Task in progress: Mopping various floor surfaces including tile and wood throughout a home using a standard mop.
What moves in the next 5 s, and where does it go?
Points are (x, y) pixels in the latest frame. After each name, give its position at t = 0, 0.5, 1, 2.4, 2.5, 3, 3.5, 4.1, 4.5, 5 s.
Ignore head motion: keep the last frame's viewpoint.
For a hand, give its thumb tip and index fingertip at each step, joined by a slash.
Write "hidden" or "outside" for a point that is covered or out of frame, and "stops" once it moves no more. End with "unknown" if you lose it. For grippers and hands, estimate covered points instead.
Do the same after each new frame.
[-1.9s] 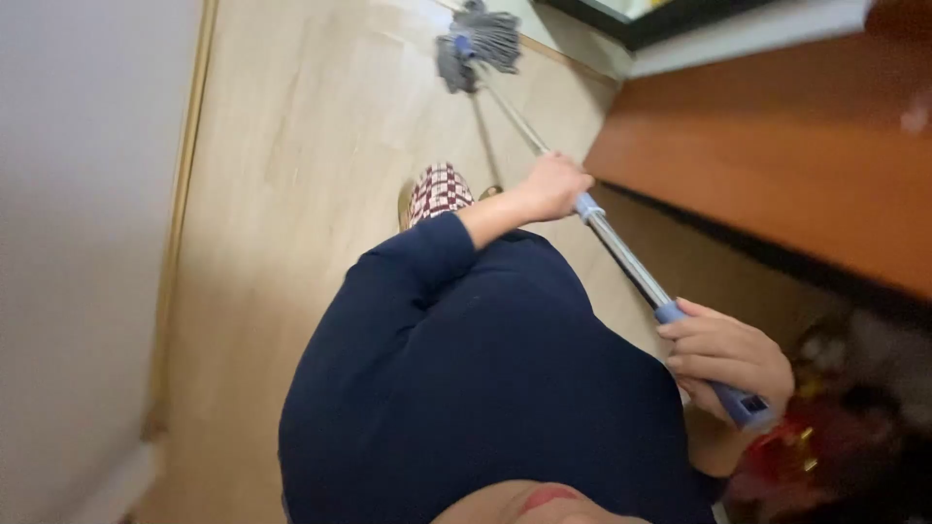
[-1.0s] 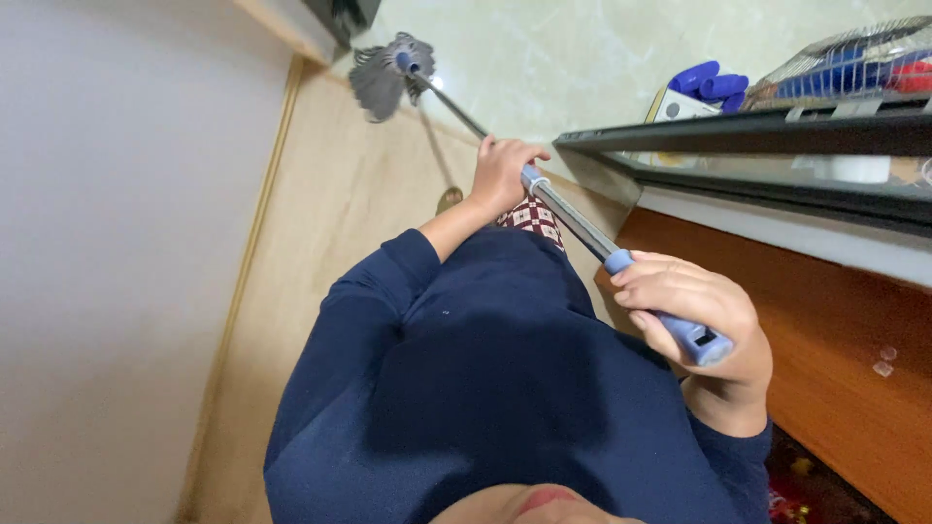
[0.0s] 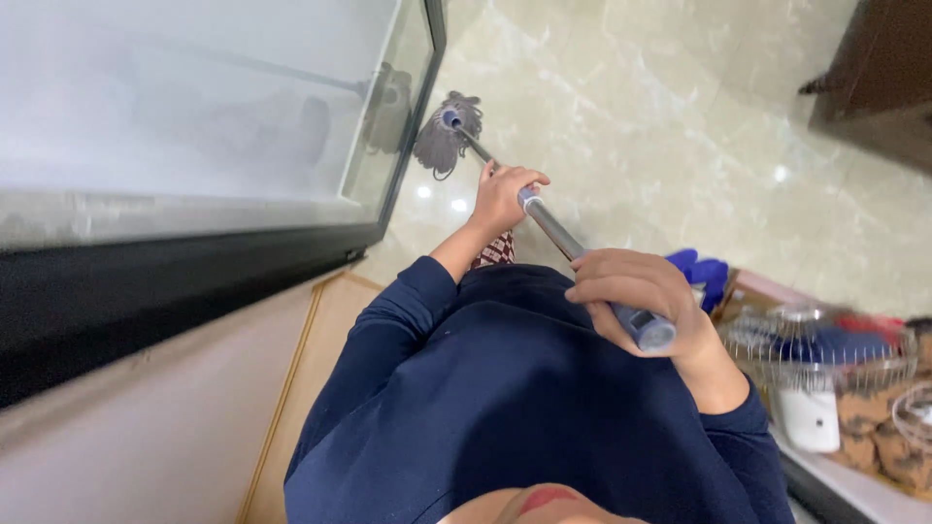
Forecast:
gray string mop with metal handle: (527, 198) outside outside outside outside outside outside outside outside outside
black-framed frosted glass door: (204, 131) (172, 0) outside (372, 24) stops
left hand: (539, 188)/(546, 181) outside outside outside outside outside outside outside outside outside
right hand: (582, 301)/(572, 297) (642, 26)/(633, 25) outside outside outside outside outside outside outside outside

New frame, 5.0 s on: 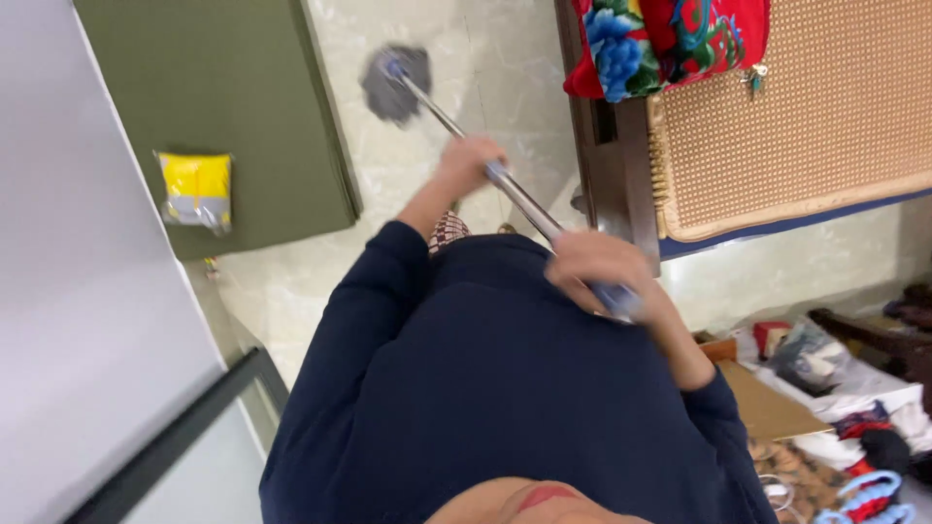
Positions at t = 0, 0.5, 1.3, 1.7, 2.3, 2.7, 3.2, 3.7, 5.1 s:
gray string mop with metal handle: (495, 172) (491, 83) (610, 22) outside outside outside outside outside outside
left hand: (497, 172)/(502, 161) (467, 100)/(483, 81) (581, 62)/(586, 58) outside outside outside outside outside outside
right hand: (553, 279)/(546, 271) (511, 191)/(500, 169) (693, 76)/(692, 76) outside outside outside outside unknown

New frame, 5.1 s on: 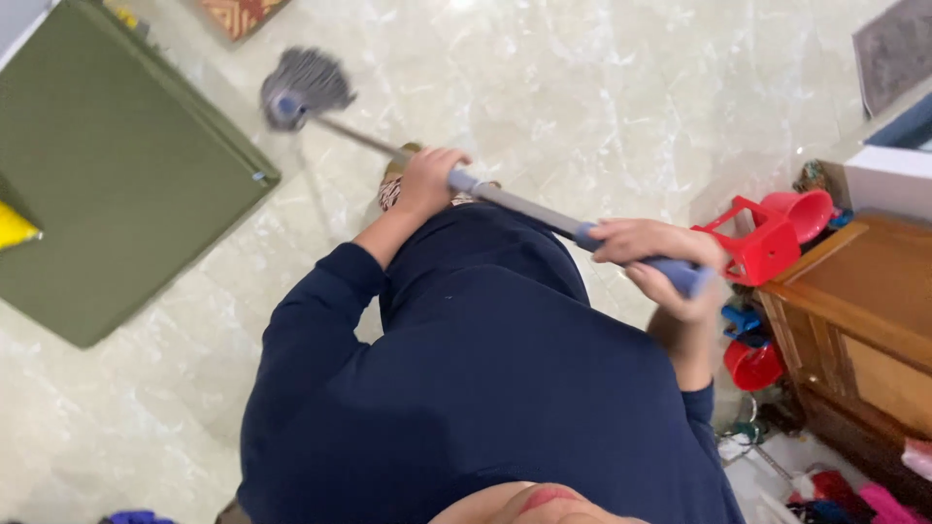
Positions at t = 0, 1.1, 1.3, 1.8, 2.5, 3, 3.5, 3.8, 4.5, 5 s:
gray string mop with metal handle: (463, 182) outside outside (812, 83) (701, 331) (771, 349) (835, 366) (845, 386) (834, 446) (844, 471)
left hand: (461, 184)/(469, 160) outside outside (727, 87)/(736, 97) (640, 301)/(635, 311) (696, 319)/(692, 329) (748, 335)/(744, 344) (760, 353)/(757, 363) (752, 399)/(754, 411) (789, 434)/(788, 442)
right hand: (623, 263)/(610, 264) outside outside (880, 153)/(906, 139) (747, 386)/(772, 390) (855, 392)/(872, 395) outside outside outside (904, 497)/(906, 495)

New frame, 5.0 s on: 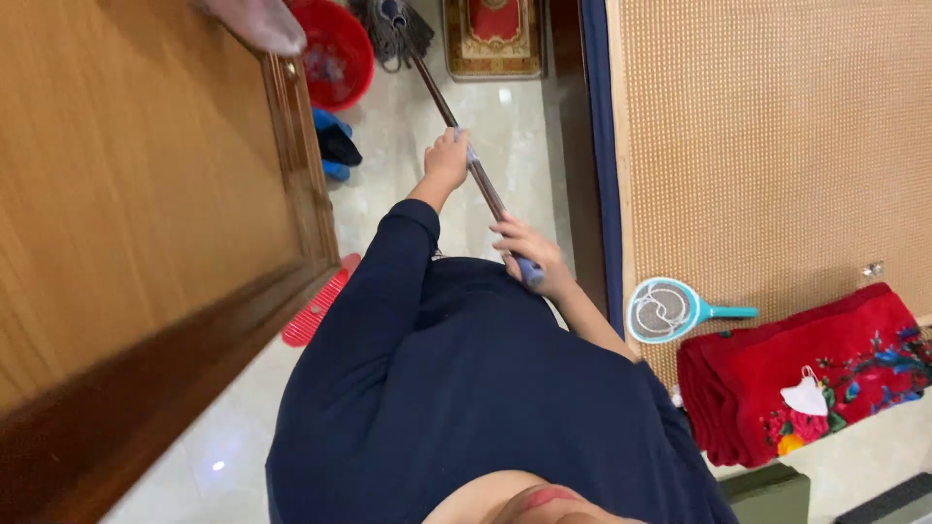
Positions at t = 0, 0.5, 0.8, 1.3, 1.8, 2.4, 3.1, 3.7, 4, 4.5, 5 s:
gray string mop with metal handle: (467, 150) (454, 99) (506, 179) (455, 32) (527, 229) (601, 363) (599, 300) (575, 460) outside outside (541, 336)
left hand: (463, 162)/(466, 136) (429, 166)/(436, 144) (496, 221)/(519, 203) (441, 144)/(449, 111) (494, 219)/(508, 204) (563, 334)/(573, 331) (563, 284)/(562, 286) (540, 416)/(537, 420) outside outside (493, 302)/(514, 290)
right hand: (499, 254)/(491, 246) (478, 224)/(475, 203) (563, 317)/(556, 283) (457, 151)/(461, 136) (579, 353)/(583, 336) (630, 515)/(649, 497) (637, 433)/(644, 418) outside outside outside (614, 490)/(609, 471)

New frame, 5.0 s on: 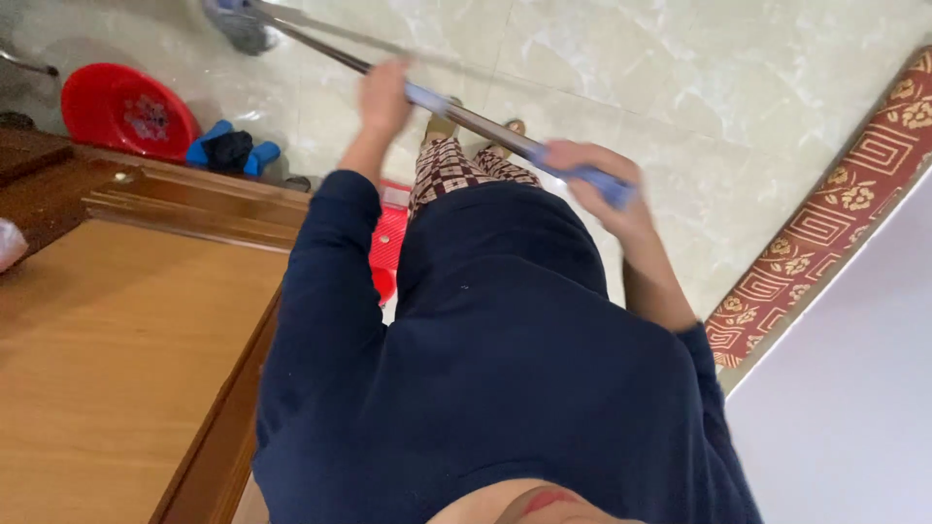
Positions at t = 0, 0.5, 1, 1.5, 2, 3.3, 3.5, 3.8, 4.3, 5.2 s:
gray string mop with metal handle: (427, 99) (463, 131) (769, 315) (781, 312) (575, 228) (785, 416) (787, 414) (801, 372) (855, 151) (726, 449)
left hand: (412, 101)/(407, 63) (439, 117)/(433, 108) (721, 283)/(712, 277) (734, 276)/(736, 276) (532, 205)/(544, 182) (736, 380)/(743, 384) (735, 374)/(738, 379) (742, 335)/(741, 338) (778, 150)/(792, 136) (665, 385)/(672, 388)
right hand: (573, 181)/(555, 166) (607, 229)/(602, 214) (923, 495)/(920, 480) (850, 504)/(857, 477) (729, 382)/(717, 365) outside outside outside/(861, 516) (838, 285)/(844, 278) outside

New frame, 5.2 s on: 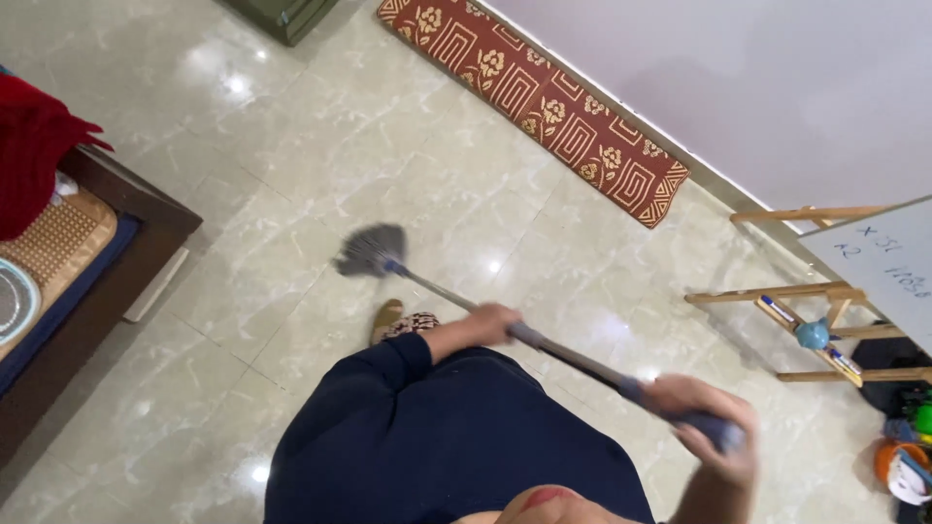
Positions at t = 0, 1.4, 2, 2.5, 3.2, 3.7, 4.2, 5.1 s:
gray string mop with metal handle: (524, 333) (480, 122) (658, 281) (698, 365) (806, 278) (794, 357) (737, 421) (837, 245)
left hand: (509, 338)/(516, 330) (476, 166)/(475, 145) (627, 311)/(643, 302) (647, 390)/(671, 386) (753, 322)/(767, 313) (732, 378)/(756, 384) (676, 427)/(687, 435) (772, 285)/(785, 283)
right hand: (665, 427)/(647, 405) (493, 185)/(487, 177) (653, 356)/(657, 343) (690, 449)/(703, 437) (859, 331)/(855, 332) (895, 426)/(896, 425) outside (891, 262)/(890, 260)

